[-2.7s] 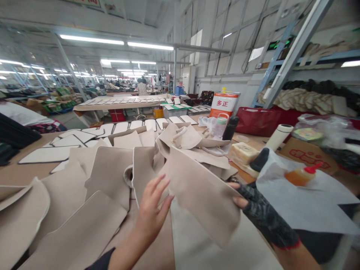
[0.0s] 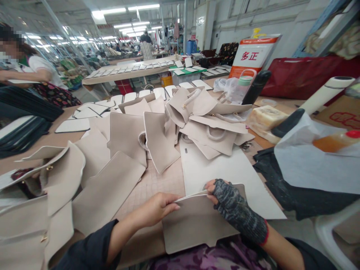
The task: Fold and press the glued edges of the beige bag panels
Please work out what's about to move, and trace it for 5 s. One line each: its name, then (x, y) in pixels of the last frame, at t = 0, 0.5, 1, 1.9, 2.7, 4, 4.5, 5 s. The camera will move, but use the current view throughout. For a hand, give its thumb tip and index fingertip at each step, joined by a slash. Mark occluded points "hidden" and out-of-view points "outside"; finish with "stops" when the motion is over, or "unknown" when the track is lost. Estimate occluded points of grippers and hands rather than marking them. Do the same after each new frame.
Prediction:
beige bag panel with handle: (200, 221) (196, 223) (202, 230) (204, 223) (197, 220) (203, 223) (208, 219) (203, 220)
left hand: (182, 208)/(188, 206) (192, 197)/(177, 204) (191, 195)/(181, 201) (183, 206)/(192, 201) (197, 195)/(199, 199) unknown
right hand: (211, 193)/(207, 192) (212, 195)/(207, 201) (220, 221)/(219, 236) (213, 192)/(210, 191) (206, 191)/(203, 191) (213, 190)/(213, 189) (219, 190)/(220, 190) (206, 196)/(207, 194)

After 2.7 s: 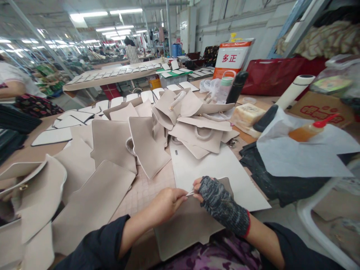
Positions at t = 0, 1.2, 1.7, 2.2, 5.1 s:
beige bag panel with handle: (188, 224) (195, 226) (201, 221) (195, 222) hidden
beige bag panel with handle: (205, 124) (205, 124) (205, 124) (205, 124) (183, 159)
right hand: (196, 193)/(194, 193) (203, 190)/(204, 189) (209, 189)/(210, 190) (197, 197)/(198, 195) (211, 183)/(199, 178)

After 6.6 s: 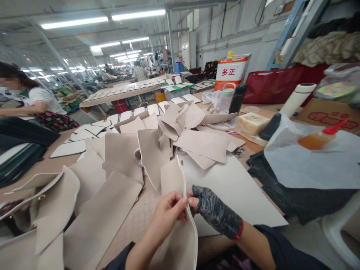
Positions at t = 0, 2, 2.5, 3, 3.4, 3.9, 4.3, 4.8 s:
beige bag panel with handle: (179, 210) (192, 204) (190, 203) (188, 205) (189, 207) (189, 208) stops
left hand: (189, 198)/(183, 209) (170, 189)/(172, 188) (172, 192)/(174, 192) (177, 192)/(181, 196) (177, 195)/(182, 198) (173, 194)/(177, 198) stops
right hand: (188, 200)/(189, 204) (206, 178)/(204, 177) unknown

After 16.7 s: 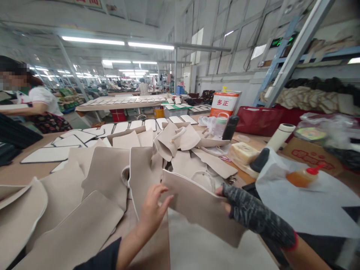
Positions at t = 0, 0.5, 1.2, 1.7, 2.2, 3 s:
beige bag panel with handle: (202, 206) (188, 245) (189, 256) (200, 261) (195, 265) (177, 257)
left hand: (170, 195)/(168, 191) (162, 226)/(170, 222) (166, 223)/(172, 223) (186, 232)/(188, 231) (190, 269)/outside (158, 226)/(162, 215)
right hand: (225, 199)/(216, 190) (213, 230)/(206, 221) (192, 239)/(191, 239) (190, 230)/(192, 232) (192, 212)/(191, 215) (206, 235)/(195, 228)

